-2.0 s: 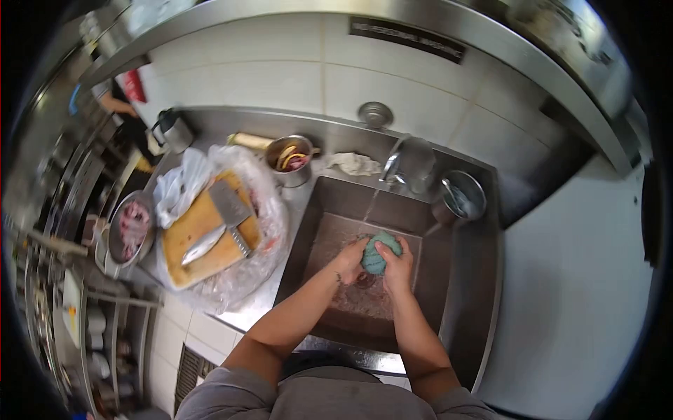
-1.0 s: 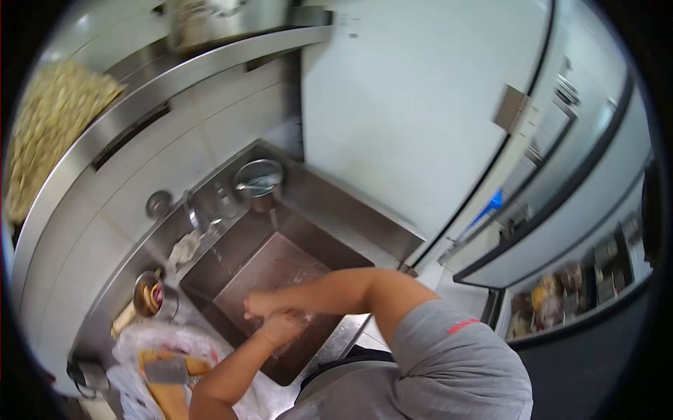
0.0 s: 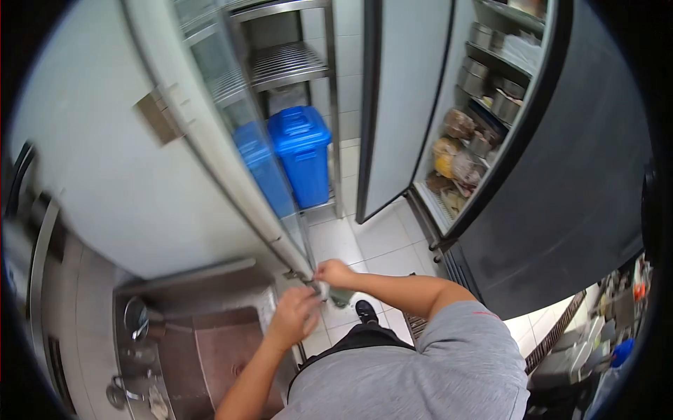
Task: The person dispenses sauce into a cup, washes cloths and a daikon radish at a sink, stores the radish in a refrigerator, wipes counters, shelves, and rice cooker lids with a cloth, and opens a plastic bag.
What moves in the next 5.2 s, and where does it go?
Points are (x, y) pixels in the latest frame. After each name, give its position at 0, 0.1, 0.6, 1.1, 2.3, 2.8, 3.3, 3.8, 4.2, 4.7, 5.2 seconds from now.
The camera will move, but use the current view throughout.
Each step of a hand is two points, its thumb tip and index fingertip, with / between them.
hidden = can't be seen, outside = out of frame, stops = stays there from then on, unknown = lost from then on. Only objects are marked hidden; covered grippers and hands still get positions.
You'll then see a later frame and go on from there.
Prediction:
green cleaning cloth: (338, 295) (383, 275) (447, 240) (372, 147) (321, 28) (269, 61) (295, 48) (287, 46) (261, 54) (304, 29) (308, 30)
steel refrigerator door: (403, 100) (403, 100) (413, 68) (441, 47) (403, 32) hidden hidden hidden hidden hidden hidden
left hand: (318, 313)/(318, 302) (332, 248)/(329, 235) (369, 81)/(362, 91) (397, 109)/(397, 103) (339, 76)/(337, 77) (331, 68)/(329, 71) (325, 38)/(323, 39) (310, 44)/(307, 43) stops
right hand: (315, 282)/(320, 281) (367, 256)/(371, 256) (446, 218)/(448, 223) (368, 134)/(368, 134) (324, 36)/(322, 31) (269, 56)/(262, 54) (299, 45)/(294, 47) (293, 48)/(287, 48) (266, 56)/(260, 55) (309, 30)/(303, 32) (255, 56)/(248, 55)

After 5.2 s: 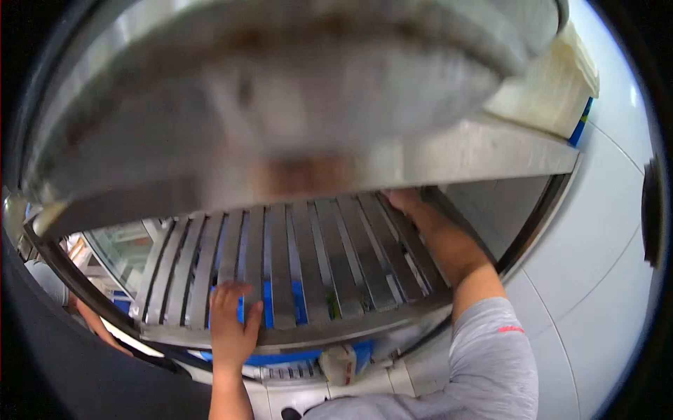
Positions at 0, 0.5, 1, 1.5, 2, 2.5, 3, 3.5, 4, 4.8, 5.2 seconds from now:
green cleaning cloth: (478, 276) (468, 295) (282, 197) (309, 316) (238, 245) (188, 328) (157, 334) (161, 264) (233, 223) (165, 330) (441, 207)
left hand: (256, 305)/(246, 289) (257, 305)/(249, 290) (170, 331)/(164, 322) (86, 304)/(88, 287) (108, 298)/(96, 293) (107, 298)/(96, 293) (108, 298)/(92, 292) (110, 299)/(98, 297) (105, 298)/(98, 299) (108, 299)/(99, 295) (103, 297)/(97, 294)
right hand: (380, 190)/(387, 176) (465, 293)/(460, 277) (283, 207)/(296, 197) (315, 328)/(328, 311) (213, 220)/(224, 206) (180, 306)/(161, 300) (151, 311)/(135, 310) (153, 267)/(152, 258) (230, 224)/(232, 220) (199, 345)/(181, 336) (446, 210)/(449, 209)

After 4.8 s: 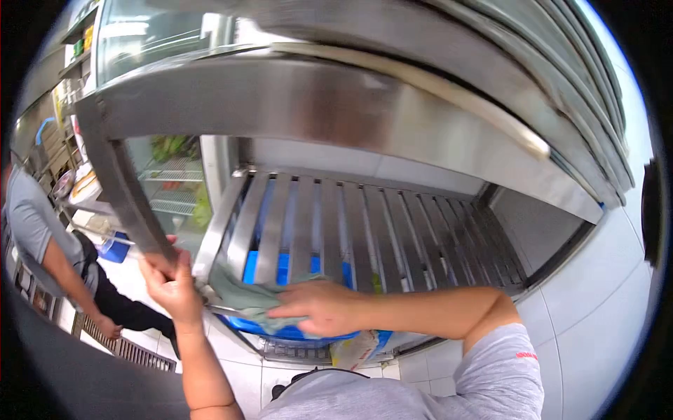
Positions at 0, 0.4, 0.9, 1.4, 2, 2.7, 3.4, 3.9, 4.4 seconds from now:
green cleaning cloth: (258, 297) (490, 224) (251, 176) (467, 209) (498, 275) (480, 283) (151, 268) (90, 257) (201, 340)
left hand: (183, 252)/(166, 244) (177, 248)/(164, 242) (178, 249)/(162, 243) (169, 249)/(161, 244) (173, 246)/(165, 246) (187, 255)/(160, 242) (113, 310)/(126, 284) (65, 242)/(71, 228) (191, 333)/(187, 323)
right hand: (307, 316)/(281, 306) (494, 228)/(496, 228) (256, 197)/(251, 196) (475, 227)/(473, 228) (487, 293)/(486, 279) (472, 308)/(476, 300) (156, 314)/(144, 297) (226, 364)/(220, 322) (209, 363)/(206, 357)

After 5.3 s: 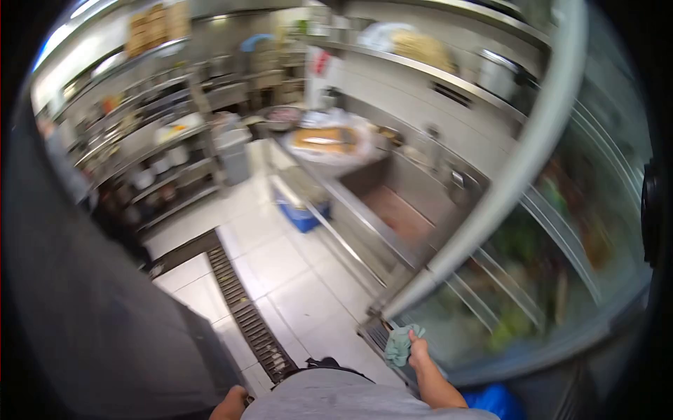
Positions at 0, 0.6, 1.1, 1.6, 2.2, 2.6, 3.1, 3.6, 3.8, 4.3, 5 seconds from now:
green cleaning cloth: (402, 343) (272, 272) (171, 263) (98, 248) (60, 239) (51, 275) (54, 293) (49, 330) (50, 350) hidden hidden
left hand: (249, 383)/(245, 383) (191, 293)/(194, 298) (154, 234)/(155, 238) (96, 256)/(104, 259) (50, 272)/(53, 267) (47, 276)/(48, 280) (50, 304)/(53, 308) (49, 327)/(51, 333) (50, 337)/(53, 343) unknown
right hand: (407, 330)/(400, 332) (290, 274)/(294, 273) (232, 206)/(238, 208) (99, 232)/(102, 234) (56, 221)/(57, 226) (51, 270)/(53, 273) (56, 278)/(58, 278) unknown

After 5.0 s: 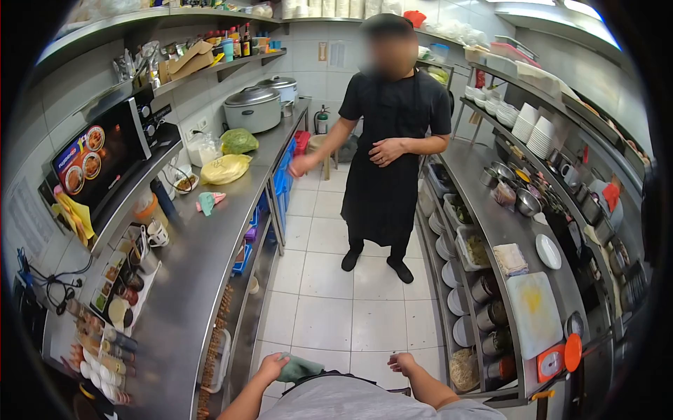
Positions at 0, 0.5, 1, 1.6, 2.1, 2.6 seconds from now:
green cleaning cloth: (299, 367) (185, 336) (187, 336) (189, 337) (186, 344) (184, 357)
left hand: (288, 359)/(286, 359) (141, 328)/(126, 321) unknown
right hand: (389, 357)/(388, 361) (374, 404)/(376, 403) (346, 393)/(351, 396) (364, 418)/(371, 419) (361, 412)/(366, 416) (360, 411)/(364, 415)

